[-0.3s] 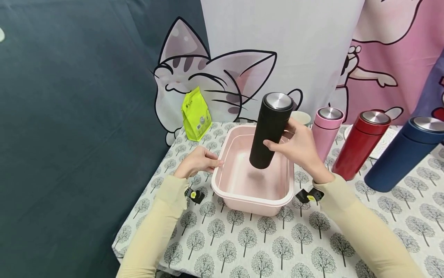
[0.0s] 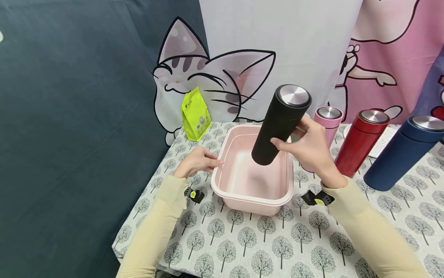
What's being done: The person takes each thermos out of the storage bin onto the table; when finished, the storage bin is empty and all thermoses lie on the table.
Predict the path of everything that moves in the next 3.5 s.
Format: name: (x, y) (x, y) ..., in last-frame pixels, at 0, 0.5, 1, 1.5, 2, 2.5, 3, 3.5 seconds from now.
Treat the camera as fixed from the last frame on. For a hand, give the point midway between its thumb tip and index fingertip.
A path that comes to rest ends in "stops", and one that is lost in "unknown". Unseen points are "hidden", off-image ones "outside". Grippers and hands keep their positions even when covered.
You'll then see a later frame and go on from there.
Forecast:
black thermos: (279, 125) (300, 122) (329, 121) (349, 126) (364, 137) (367, 143) (372, 153) (385, 162)
right hand: (277, 129) (298, 129) (324, 133) (343, 139) (360, 147) (365, 152) (370, 159) (381, 162)

